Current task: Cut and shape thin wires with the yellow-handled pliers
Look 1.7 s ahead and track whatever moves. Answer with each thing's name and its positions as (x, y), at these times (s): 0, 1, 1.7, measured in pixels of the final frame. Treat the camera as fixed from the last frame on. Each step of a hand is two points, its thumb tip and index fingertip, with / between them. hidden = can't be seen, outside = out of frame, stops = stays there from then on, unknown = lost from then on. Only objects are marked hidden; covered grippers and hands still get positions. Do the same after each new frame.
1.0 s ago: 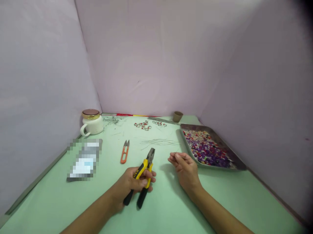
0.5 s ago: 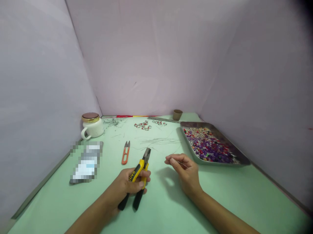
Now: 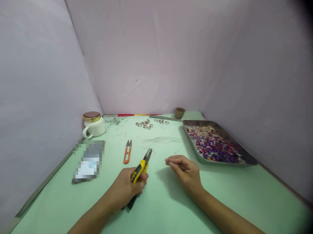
yellow and black pliers: (140, 170) (143, 180) (145, 179)
thin wire strands: (175, 167) (175, 185) (185, 196)
left hand: (146, 184)/(146, 182) (140, 200)/(145, 193) (144, 201)/(146, 196)
right hand: (170, 164)/(170, 164) (161, 166)/(163, 174) (163, 166)/(162, 174)

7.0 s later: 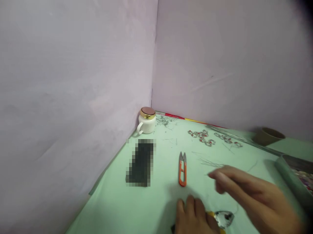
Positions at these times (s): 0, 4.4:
yellow and black pliers: (211, 220) (215, 228)
left hand: (214, 221)/(211, 208) outside/(208, 225)

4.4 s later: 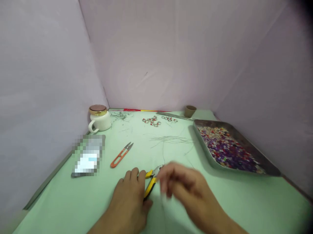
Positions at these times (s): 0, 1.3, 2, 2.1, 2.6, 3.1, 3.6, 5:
yellow and black pliers: (149, 180) (153, 180) (150, 179) (150, 178) (149, 176) (146, 170) (147, 174) (144, 177)
thin wire strands: (163, 195) (163, 178) (183, 188) (183, 188) (184, 191) (184, 191) (184, 193) (186, 198)
left hand: (144, 199)/(146, 181) (138, 202)/(148, 192) (141, 206)/(151, 190) (141, 206)/(150, 193) (136, 202)/(146, 190) (137, 197)/(148, 181) (138, 201)/(148, 187) (133, 201)/(145, 188)
right hand: (165, 177)/(159, 175) (165, 167)/(163, 167) (165, 163)/(167, 169) (166, 163)/(167, 167) (168, 160)/(167, 166) (168, 162)/(169, 166) (168, 162)/(170, 168) (165, 166)/(168, 170)

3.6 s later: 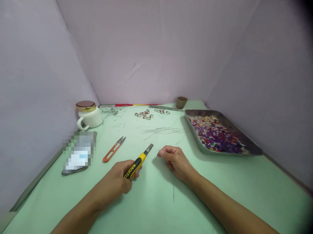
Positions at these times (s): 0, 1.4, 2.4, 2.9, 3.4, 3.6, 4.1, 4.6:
yellow and black pliers: (137, 164) (135, 167) (132, 166) (133, 169) (132, 167) (127, 163) (133, 168) (131, 164)
thin wire strands: (174, 178) (176, 182) (170, 186) (169, 188) (171, 188) (170, 188) (169, 190) (174, 189)
left hand: (128, 190)/(138, 176) (124, 191)/(136, 178) (119, 191)/(135, 175) (122, 189)/(136, 179) (122, 190)/(132, 179) (119, 184)/(129, 173) (122, 190)/(132, 181) (122, 188)/(134, 175)

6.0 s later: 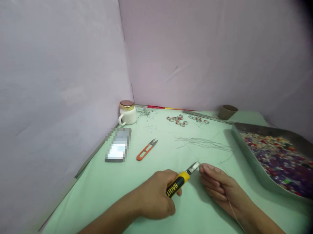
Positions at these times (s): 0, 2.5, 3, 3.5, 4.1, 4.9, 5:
yellow and black pliers: (180, 181) hidden hidden (180, 179) (149, 150) (174, 176) (174, 176)
thin wire strands: (230, 205) hidden hidden hidden (225, 218) (223, 221) (223, 221)

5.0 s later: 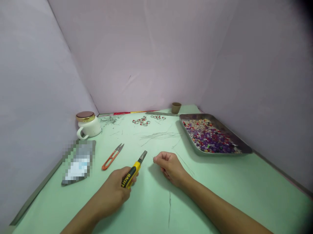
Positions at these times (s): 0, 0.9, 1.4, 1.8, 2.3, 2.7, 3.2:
yellow and black pliers: (133, 172) (102, 155) (135, 170) (103, 154) (117, 160) (131, 169) (143, 177)
thin wire strands: (170, 192) (172, 189) (173, 189) (173, 190) (175, 149) (172, 152) (168, 162)
left hand: (126, 193)/(135, 183) (103, 169)/(107, 155) (130, 193)/(137, 181) (109, 168)/(111, 157) (122, 171)/(124, 157) (131, 188)/(135, 173) (138, 201)/(147, 182)
right hand: (153, 158)/(159, 163) (156, 155)/(162, 160) (154, 157)/(159, 162) (155, 157)/(161, 163) (171, 139)/(171, 142) (169, 142)/(172, 142) (160, 152)/(162, 154)

